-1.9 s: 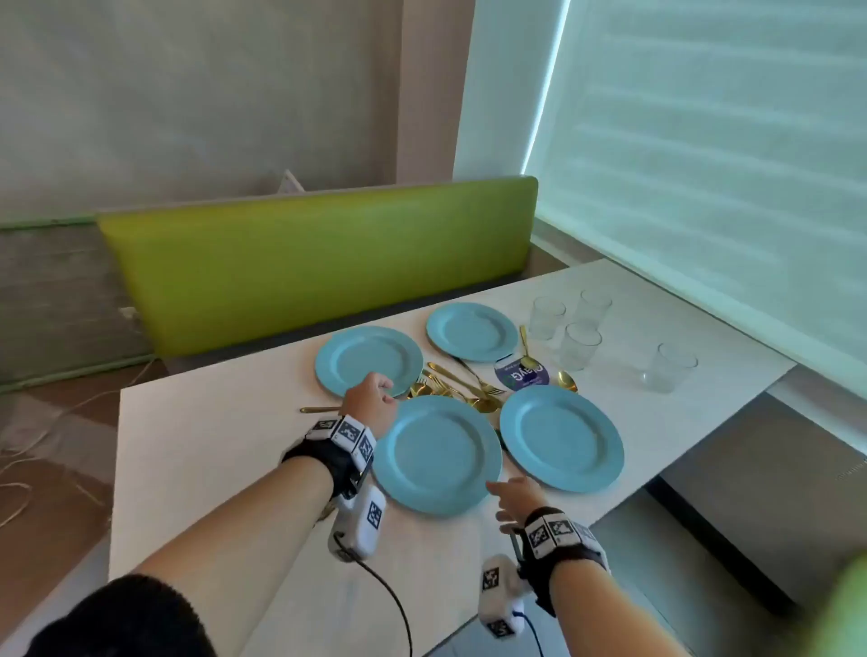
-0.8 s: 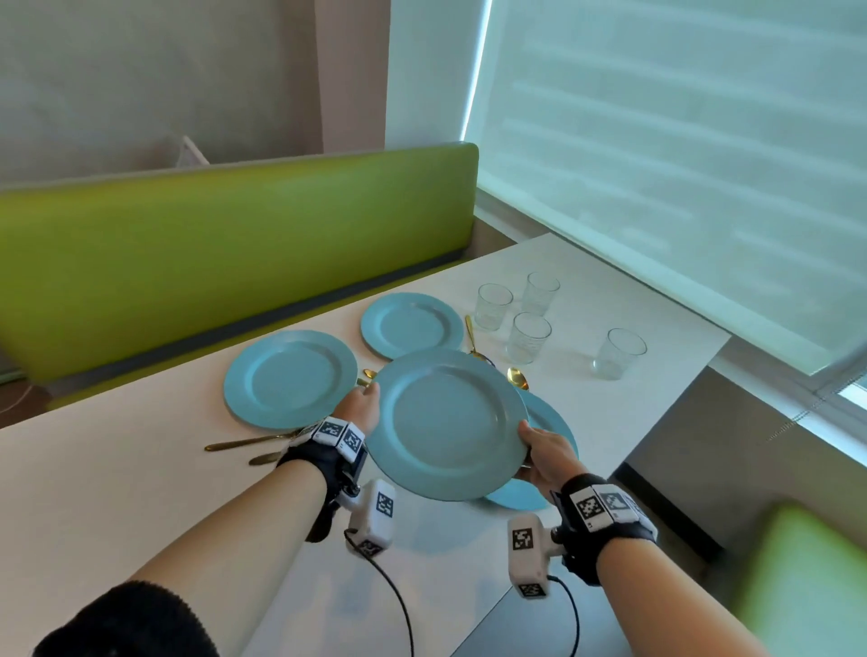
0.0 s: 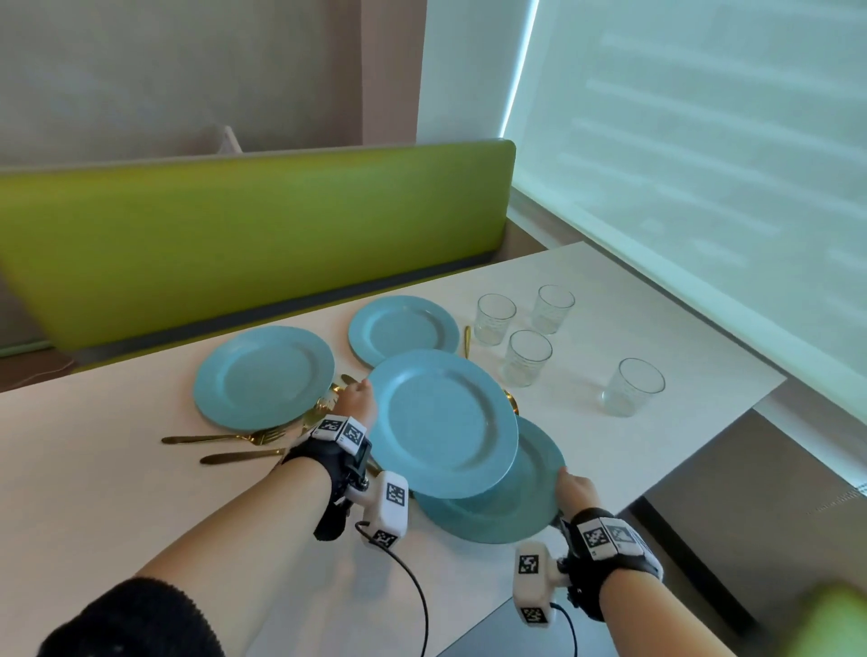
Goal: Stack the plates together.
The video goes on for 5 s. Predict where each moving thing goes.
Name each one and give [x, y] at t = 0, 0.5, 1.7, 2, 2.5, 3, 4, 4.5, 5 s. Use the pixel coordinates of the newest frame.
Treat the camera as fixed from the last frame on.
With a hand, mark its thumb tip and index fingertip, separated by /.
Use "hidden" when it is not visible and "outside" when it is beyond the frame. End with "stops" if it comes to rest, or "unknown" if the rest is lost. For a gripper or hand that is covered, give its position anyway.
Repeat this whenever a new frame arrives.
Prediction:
light blue plate: [442, 423] [483, 422] [384, 394] [362, 392] [343, 349] [368, 350] [334, 354] [347, 345] [348, 349]
light blue plate: [501, 488] [546, 475] hidden hidden hidden hidden hidden hidden hidden
light blue plate: [263, 377] [263, 377] [269, 378] [260, 365] [246, 332] hidden hidden hidden hidden
light blue plate: [404, 329] [404, 329] [404, 329] [404, 329] [404, 329] [404, 329] [404, 329] [422, 315] [411, 320]
left hand: [361, 382]/[361, 392] [402, 375]/[400, 383] [207, 387]/[214, 396] [197, 357]/[210, 377] [182, 325]/[200, 328] [251, 323]/[272, 333] [245, 323]/[258, 340] [260, 308]/[277, 328] [240, 313]/[253, 333]
right hand: [553, 466]/[548, 494] [581, 433]/[558, 445] [440, 364]/[429, 375] [414, 359]/[406, 369] [393, 317]/[382, 331] [424, 325]/[416, 336] [439, 344]/[446, 349] [443, 311]/[442, 327] [415, 325]/[417, 336]

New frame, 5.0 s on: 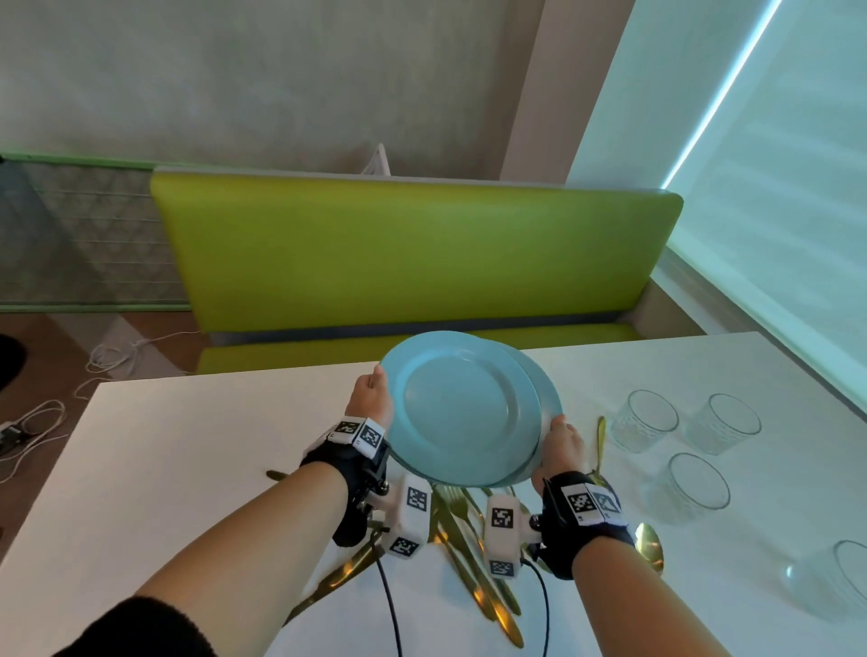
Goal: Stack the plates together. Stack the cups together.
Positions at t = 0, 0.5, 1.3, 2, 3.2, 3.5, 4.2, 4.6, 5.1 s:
light blue plate: [461, 408] [364, 461] [210, 534] [216, 455] [201, 432] stops
clear drinking glass: [687, 489] [687, 489] [687, 489] [687, 489] [687, 489] [687, 489] [687, 489] [671, 472] [640, 447]
left hand: [374, 366]/[378, 384] [254, 425]/[261, 430] [83, 498]/[76, 512] [80, 447]/[92, 461] [238, 387]/[240, 377] [386, 381]/[393, 371] [563, 410]/[560, 404] [654, 491]/[626, 431] [660, 492]/[628, 439]
right hand: [557, 419]/[552, 426] [422, 462]/[419, 467] [230, 548]/[242, 556] [241, 438]/[257, 464] [380, 488]/[369, 493] [598, 537]/[595, 547] [655, 506]/[700, 490] [646, 496]/[674, 467] [665, 479]/[645, 444]

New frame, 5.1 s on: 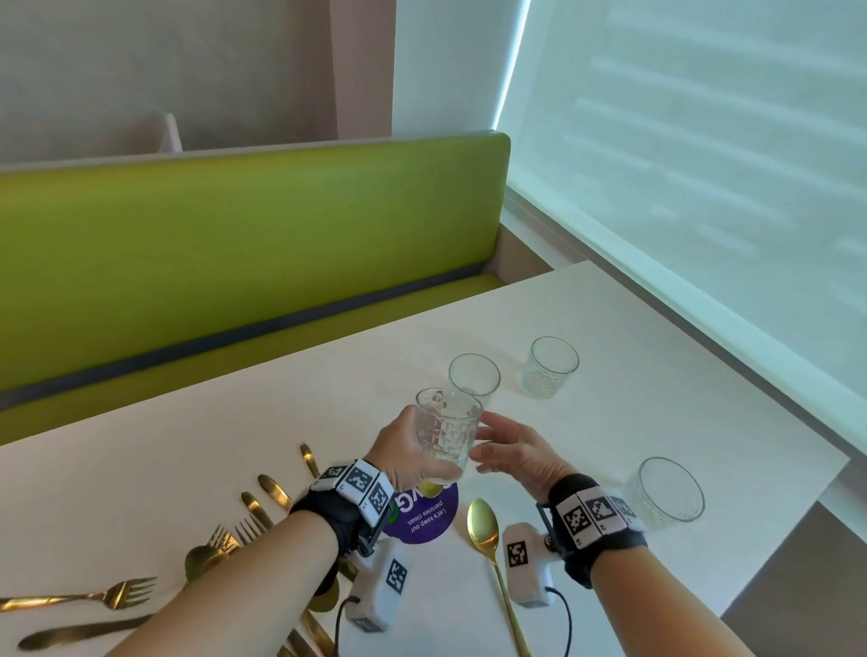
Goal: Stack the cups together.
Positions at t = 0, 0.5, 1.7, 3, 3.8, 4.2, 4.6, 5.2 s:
clear drinking glass: [446, 428] [398, 387] [347, 430] outside outside outside outside outside
clear drinking glass: [473, 379] [472, 384] [476, 393] outside outside outside outside outside
left hand: [464, 476]/[440, 419] [422, 424]/[391, 382] [376, 474]/[338, 420] outside outside outside outside [135, 579]/[103, 517]
right hand: [467, 459]/[459, 419] [450, 423]/[494, 380] [450, 419]/[486, 389] outside outside outside outside [445, 653]/[494, 606]

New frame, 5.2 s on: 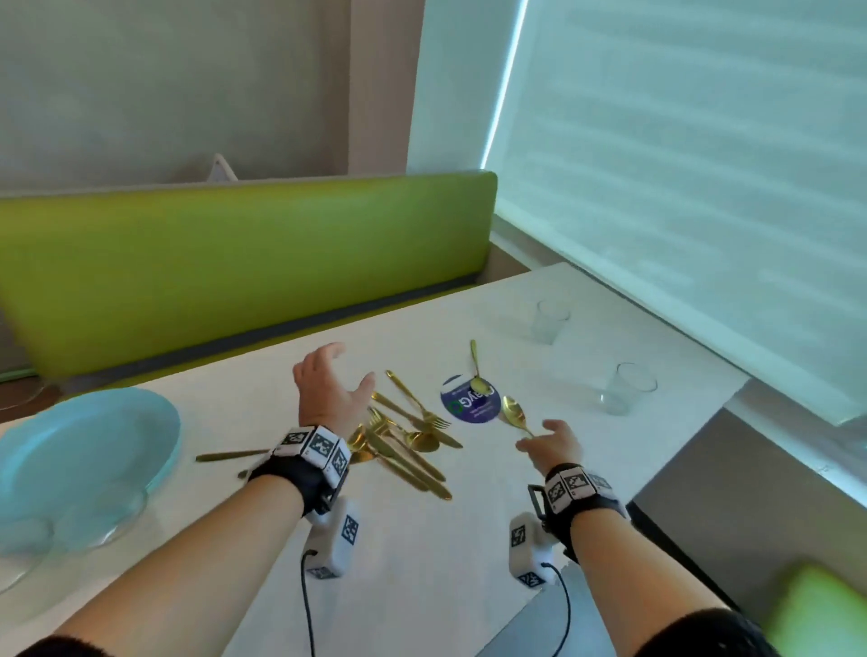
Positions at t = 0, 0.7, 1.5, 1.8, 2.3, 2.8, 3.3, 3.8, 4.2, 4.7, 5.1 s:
clear drinking glass: [549, 322] [549, 322] [545, 321] [545, 325] [505, 341] [321, 479] [119, 610] outside [16, 644] [18, 636] outside
clear drinking glass: [627, 387] [627, 387] [627, 383] [628, 387] [589, 395] [428, 490] [236, 577] [129, 617] [121, 603] [116, 590] [102, 580]
left hand: [369, 377]/[341, 353] [538, 349]/[521, 342] [563, 333]/[527, 310] [562, 335]/[534, 316] [531, 353]/[494, 327] [351, 502]/[305, 461] [160, 631]/[89, 599] outside outside outside [78, 646]/outside
right hand: [519, 444]/[541, 427] [611, 404]/[644, 400] [605, 399]/[631, 386] [607, 403]/[632, 390] [565, 415]/[593, 395] [399, 523]/[439, 480] [212, 638]/[267, 552] outside/[176, 582] outside/[170, 568] [121, 638]/[173, 547] [154, 626]/[194, 532]

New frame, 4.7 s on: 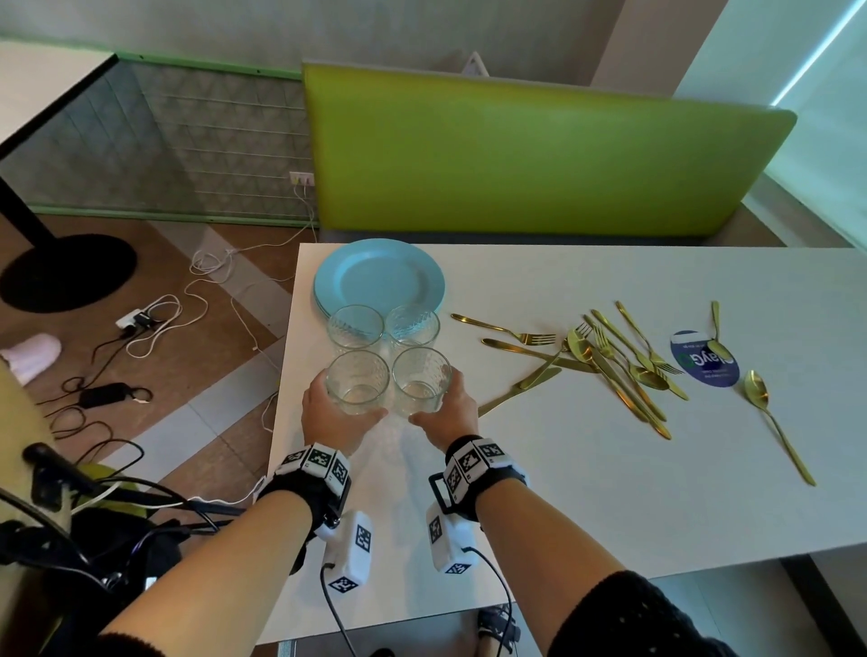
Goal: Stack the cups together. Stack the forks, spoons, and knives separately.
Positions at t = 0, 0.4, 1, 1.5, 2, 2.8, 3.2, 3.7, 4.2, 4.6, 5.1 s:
gold fork: [504, 329] [504, 329] [504, 329] [504, 329] [508, 325] [530, 288] [522, 290] [529, 297] [572, 313] [586, 317] [560, 309]
gold fork: [553, 360] [553, 360] [553, 360] [553, 360] [553, 360] [555, 358] [553, 353] [551, 311] [568, 321] [584, 320] hidden
left hand: [385, 409]/[328, 371] [403, 403]/[309, 345] [535, 319]/[513, 289] [508, 321]/[497, 316] [498, 310]/[497, 311] [527, 289]/[529, 288] [516, 296]/[516, 298] [528, 303]/[536, 306] [570, 319]/[583, 325] [584, 322]/[596, 331] [552, 312]/[563, 321]
right hand: [413, 414]/[446, 371] [434, 417]/[462, 366] [620, 382]/[625, 373] [652, 367]/[650, 365] [625, 378]/[625, 379] [553, 357]/[558, 372] [547, 359]/[555, 365] [548, 316]/[555, 323] [567, 328]/[571, 335] [577, 333]/[585, 344] [635, 365]/[631, 365]

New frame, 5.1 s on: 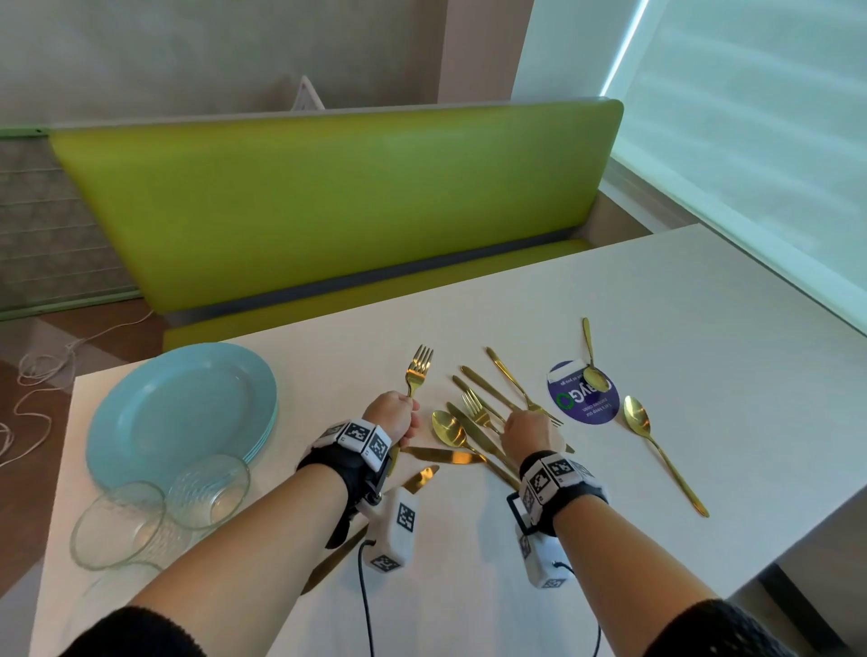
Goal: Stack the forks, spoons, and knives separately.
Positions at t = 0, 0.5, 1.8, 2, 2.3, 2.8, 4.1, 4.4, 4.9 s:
gold fork: [409, 397] [401, 390] [416, 380] [417, 386] [422, 386] [421, 381] [460, 410] [452, 411] [450, 406]
gold fork: [520, 389] [520, 389] [520, 389] [520, 389] [511, 372] [508, 358] [469, 416] [477, 413] [459, 403]
left hand: [404, 400]/[417, 409] [400, 393]/[410, 400] [417, 383]/[423, 388] [423, 383]/[426, 388] [431, 387]/[430, 389] [431, 388]/[429, 385] [466, 424]/[468, 422] [463, 418]/[461, 418] [443, 409]/[467, 406]
right hand: [511, 432]/[509, 428] [501, 430]/[502, 430] [475, 369]/[495, 390] [519, 374]/[531, 383] [524, 386]/[536, 392] [520, 360]/[524, 365] [459, 408]/[466, 420] [466, 404]/[476, 411] [450, 401]/[461, 410]

